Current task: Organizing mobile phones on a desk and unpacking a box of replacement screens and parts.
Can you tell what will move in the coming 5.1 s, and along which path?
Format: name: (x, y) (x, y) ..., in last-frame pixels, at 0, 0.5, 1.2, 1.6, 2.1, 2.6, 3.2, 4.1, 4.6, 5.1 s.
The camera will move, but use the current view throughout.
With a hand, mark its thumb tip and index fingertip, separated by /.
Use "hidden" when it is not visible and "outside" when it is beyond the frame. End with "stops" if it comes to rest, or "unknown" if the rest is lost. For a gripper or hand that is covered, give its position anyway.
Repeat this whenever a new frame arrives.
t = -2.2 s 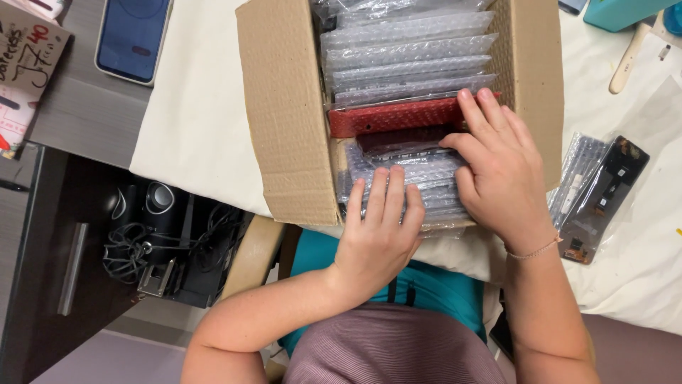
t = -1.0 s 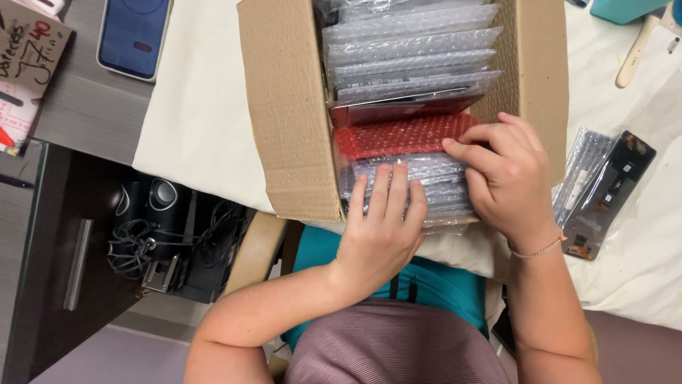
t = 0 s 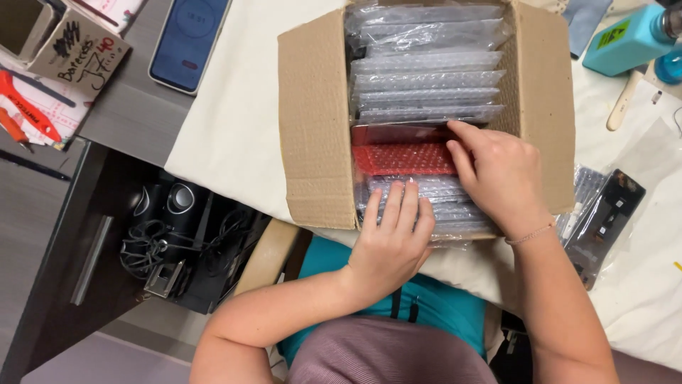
bagged phone screen with orange flex cable: (410, 132) (412, 133) (412, 137) (420, 126) (544, 79) (563, 81) (422, 205) (440, 267) (474, 272) (648, 240)
left hand: (431, 230)/(424, 200) (428, 228)/(424, 201) (427, 229)/(423, 201) (431, 231)/(424, 201) (428, 244)/(426, 202) (428, 246)/(428, 201) (396, 249)/(306, 253) (430, 310)/(426, 272) (461, 382)/(459, 304) (402, 219)/(369, 197)
right hand: (455, 144)/(450, 127) (451, 147)/(453, 135) (444, 148)/(440, 140) (471, 129)/(457, 121) (544, 117)/(558, 108) (539, 120)/(571, 103) (497, 215)/(494, 208) (468, 292)/(488, 277) (505, 315)/(508, 268) (662, 246)/(664, 234)

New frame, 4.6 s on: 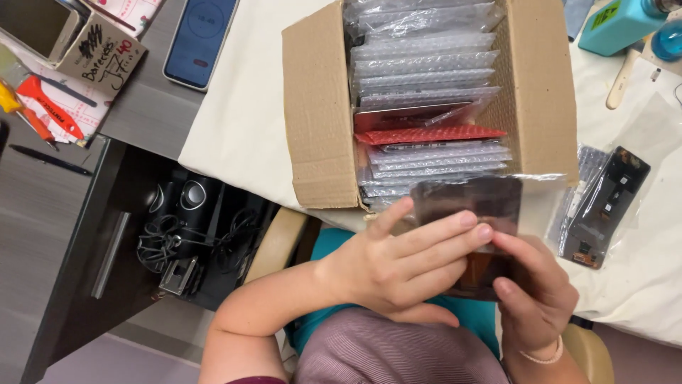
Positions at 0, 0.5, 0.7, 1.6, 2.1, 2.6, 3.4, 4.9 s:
bagged phone screen with orange flex cable: (469, 229) (652, 218) (624, 203) (616, 182) stops
bunch of screens in clear bubble wrap: (424, 55) (424, 55) (424, 55) (424, 55) (424, 63) (423, 63) (421, 70) (425, 72)
left hand: (459, 331)/(456, 262) (398, 180)/(367, 163) (411, 168)/(385, 142) (433, 194)/(402, 150) (436, 191)/(402, 148) (433, 191)/(407, 136) (432, 189)/(403, 141) (430, 190)/(404, 124)
right hand: (505, 279)/(506, 235) (668, 221)/(669, 210) (617, 214)/(640, 194) (441, 113)/(441, 99) (453, 118)/(447, 132) (460, 116)/(451, 130) (469, 97)/(462, 87) (459, 114)/(446, 117)

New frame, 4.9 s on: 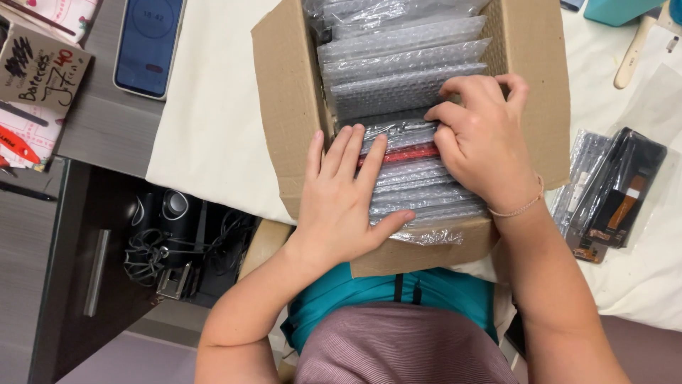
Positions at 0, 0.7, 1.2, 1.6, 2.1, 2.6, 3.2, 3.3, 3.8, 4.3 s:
left hand: (415, 211)/(383, 136) (415, 212)/(383, 144) (414, 211)/(384, 146) (414, 212)/(384, 145) (415, 213)/(384, 150) stops
right hand: (446, 118)/(432, 120) (454, 116)/(437, 108) (436, 107)/(432, 73) (447, 101)/(439, 76) (452, 111)/(431, 82) (440, 90)/(425, 76) (438, 96)/(415, 52) (439, 95)/(418, 64) (437, 95)/(417, 37) (431, 92)/(421, 84)

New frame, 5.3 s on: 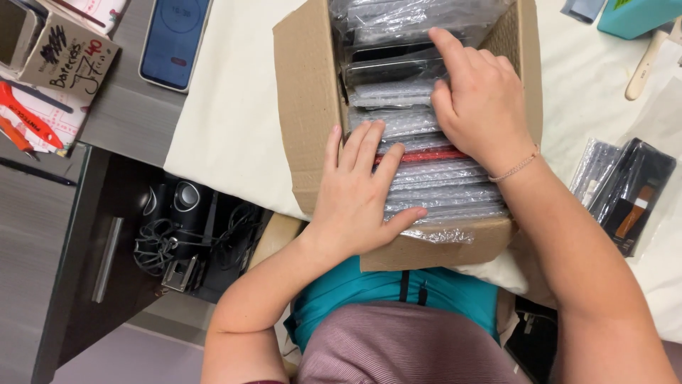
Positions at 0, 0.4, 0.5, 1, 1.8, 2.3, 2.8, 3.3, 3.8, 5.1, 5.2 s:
right hand: (445, 81)/(435, 36) (445, 83)/(438, 79) (443, 78)/(432, 51) (440, 76)/(430, 34) (438, 68)/(418, 30) (437, 71)/(421, 47) (440, 71)/(428, 60) (436, 69)/(419, 35) (437, 73)/(424, 67) (425, 65)/(414, 30) (432, 65)/(419, 30)

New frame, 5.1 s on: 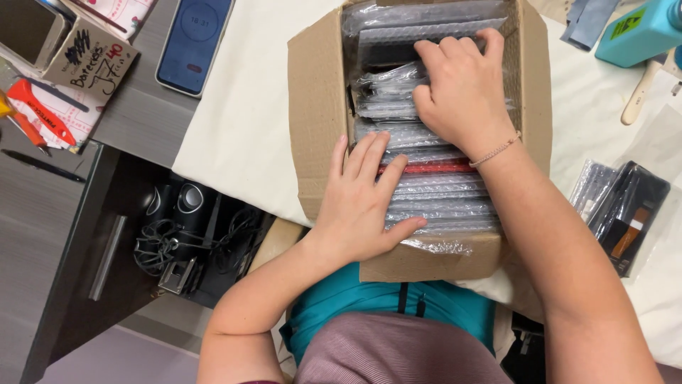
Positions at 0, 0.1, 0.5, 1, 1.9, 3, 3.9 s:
cardboard box: (429, 128) (429, 128) (429, 128) (460, 118) (432, 127) (408, 124) outside
bunch of screens in clear bubble wrap: (416, 98) (416, 100) (470, 123) (470, 123) hidden hidden hidden
left hand: (428, 220)/(403, 159) (426, 219)/(405, 157) (344, 249)/(325, 219) (388, 235)/(375, 200) outside (317, 193)/(346, 176) (41, 365)/(42, 346)
right hand: (430, 82)/(421, 50) (437, 82)/(426, 50) (535, 287)/(524, 262) (501, 206)/(642, 181) (456, 231)/(499, 190) (438, 265)/(481, 248) (246, 299)/(208, 256)

